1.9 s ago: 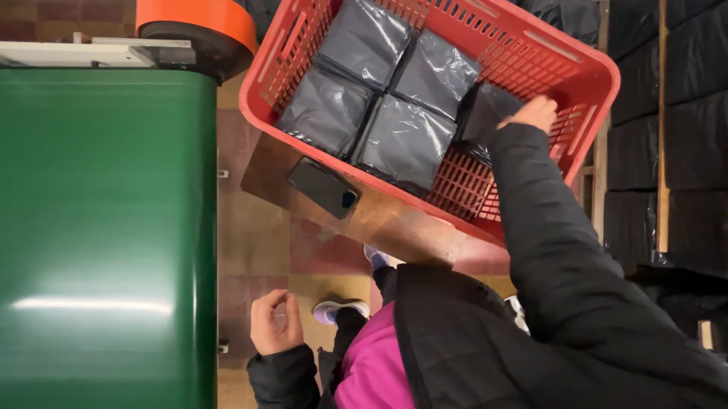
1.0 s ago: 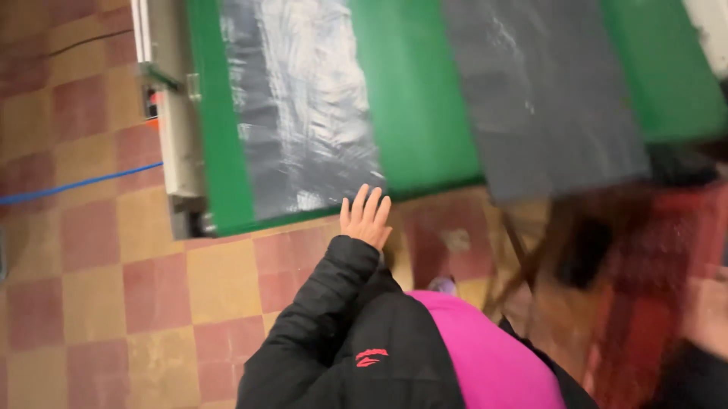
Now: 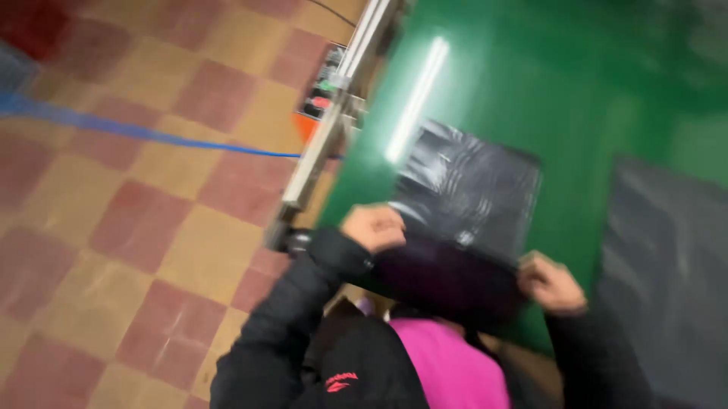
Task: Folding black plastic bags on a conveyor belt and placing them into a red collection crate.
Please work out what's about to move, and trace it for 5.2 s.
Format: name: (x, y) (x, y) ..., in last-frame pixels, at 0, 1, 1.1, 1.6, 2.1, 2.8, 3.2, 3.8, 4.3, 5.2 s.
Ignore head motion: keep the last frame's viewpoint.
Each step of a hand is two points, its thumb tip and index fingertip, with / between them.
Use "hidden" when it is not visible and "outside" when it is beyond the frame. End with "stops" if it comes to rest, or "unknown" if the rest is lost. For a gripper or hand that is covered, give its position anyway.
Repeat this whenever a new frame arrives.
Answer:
black plastic bag: (461, 222) (480, 219) (479, 221) (468, 243) (489, 265) (520, 282) (535, 272) stops
black plastic bag: (671, 273) (671, 273) (671, 273) (671, 273) (671, 273) (671, 273) (706, 342) (699, 308) (651, 307) (717, 334)
left hand: (403, 240)/(402, 231) (474, 194)/(474, 192) (438, 176)/(457, 193) (415, 222)/(411, 202) (438, 289)/(438, 284) (513, 266)/(509, 248) outside (695, 254)/(692, 250) (638, 227)/(628, 221) (653, 327)/(663, 289)
right hand: (527, 293)/(526, 287) (536, 188)/(539, 182) (537, 199)/(538, 192) (504, 293)/(503, 284) (448, 305)/(446, 284) (518, 370)/(502, 358) outside outside outside outside

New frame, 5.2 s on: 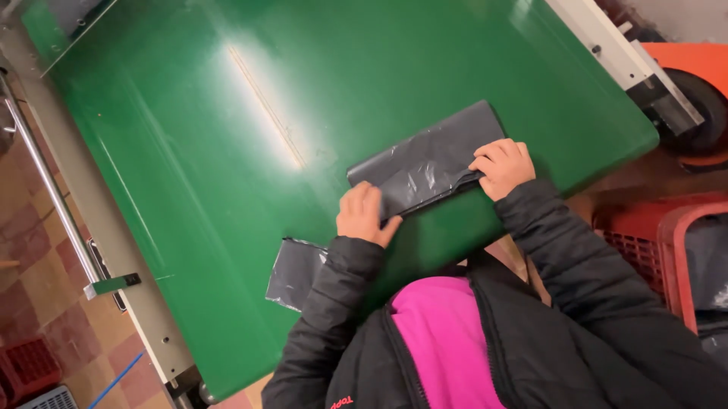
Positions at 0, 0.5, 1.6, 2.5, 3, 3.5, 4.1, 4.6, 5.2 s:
black plastic bag: (293, 273) (293, 273) (309, 294) (370, 327) outside hidden hidden hidden hidden
black plastic bag: (427, 161) (455, 182) (312, 271) (371, 305) outside (714, 263) hidden hidden hidden
black plastic bag: hidden hidden hidden hidden hidden (301, 225) (301, 225) (194, 338) (133, 360)
left hand: (388, 210)/(360, 185) (433, 201)/(435, 209) (280, 275)/(266, 272) (365, 309)/(357, 297) (539, 370)/(548, 361) (511, 352)/(512, 340) (395, 345)/(383, 333) (287, 360)/(277, 343) (235, 400)/(221, 405)
right hand: (485, 174)/(474, 168) (447, 242)/(432, 228) (332, 288)/(332, 260) (383, 328)/(384, 292) outside outside (694, 228)/(688, 210) (339, 353)/(310, 339) (306, 334)/(293, 331)

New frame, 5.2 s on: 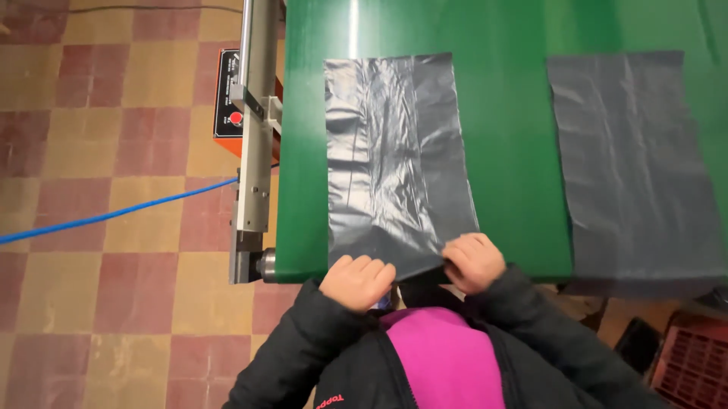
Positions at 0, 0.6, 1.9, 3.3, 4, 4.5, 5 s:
black plastic bag: (396, 168) (415, 153) (412, 162) (457, 199) (466, 185) stops
black plastic bag: (637, 170) (637, 170) (637, 170) (637, 170) (659, 182) (604, 159) (596, 162)
left hand: (386, 277)/(381, 272) (361, 124)/(355, 117) (331, 151)/(366, 147) (426, 183)/(409, 179) (613, 280)/(636, 278) (585, 110)/(575, 105) (585, 113)/(577, 91)
right hand: (449, 261)/(444, 250) (461, 142)/(455, 148) (452, 138)/(452, 129) (462, 222)/(454, 216) (631, 300)/(625, 285) (687, 152)/(700, 139) (635, 116)/(646, 99)

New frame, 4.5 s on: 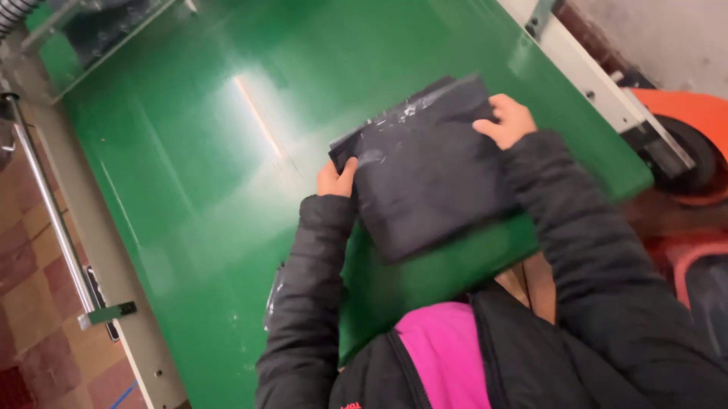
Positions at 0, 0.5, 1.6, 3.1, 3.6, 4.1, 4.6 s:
black plastic bag: (274, 298) (274, 298) (274, 298) (322, 323) (362, 377) outside hidden
black plastic bag: (423, 168) (421, 184) (444, 199) (347, 284) (361, 335) outside outside
left hand: (355, 161)/(350, 155) (358, 161)/(338, 149) (420, 255)/(417, 248) (316, 292)/(291, 274) (355, 361)/(355, 347) outside/(532, 400) (499, 389)/(496, 374)
right hand: (480, 126)/(487, 104) (428, 112)/(427, 91) (434, 261)/(420, 241) (346, 306)/(355, 285) (382, 369)/(371, 337) outside outside

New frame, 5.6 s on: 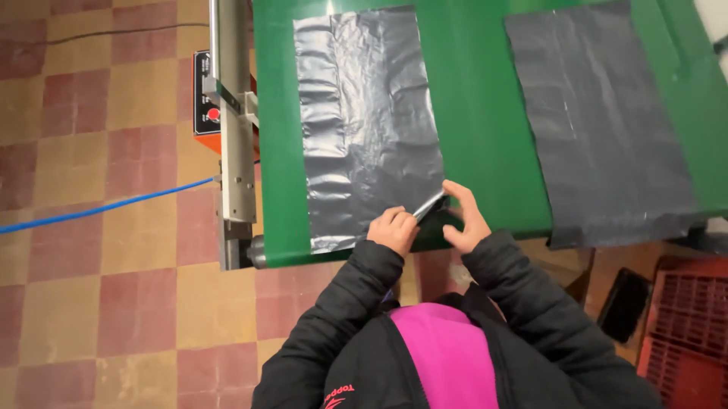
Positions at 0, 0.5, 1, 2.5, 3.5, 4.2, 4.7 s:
black plastic bag: (369, 127) (399, 133) (402, 114) (410, 141) (446, 154) (481, 128) (481, 128)
black plastic bag: (601, 125) (601, 125) (601, 125) (601, 125) (601, 125) (594, 149) (538, 138)
left hand: (417, 232)/(414, 222) (358, 243)/(359, 233) (334, 75)/(327, 73) (368, 191)/(365, 190) (439, 138)/(414, 132) (608, 201)/(610, 198) (501, 76)/(491, 72)
right hand: (447, 224)/(444, 187) (488, 218)/(488, 204) (445, 65)/(455, 47) (400, 192)/(388, 171) (478, 224)/(467, 224) (697, 221)/(685, 213) (627, 75)/(640, 60)

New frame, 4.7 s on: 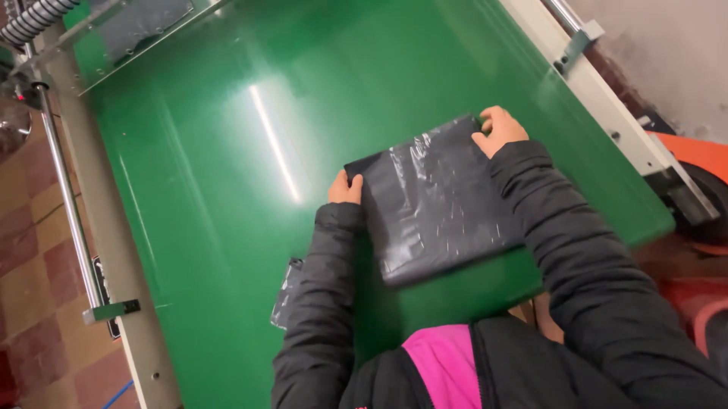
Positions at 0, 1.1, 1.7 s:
black plastic bag: (435, 201) (448, 234) (482, 242)
left hand: (359, 175)/(351, 172) (410, 290)/(390, 262) (451, 231)/(454, 247)
right hand: (472, 137)/(479, 117) (507, 260)/(498, 255) (482, 289)/(473, 284)

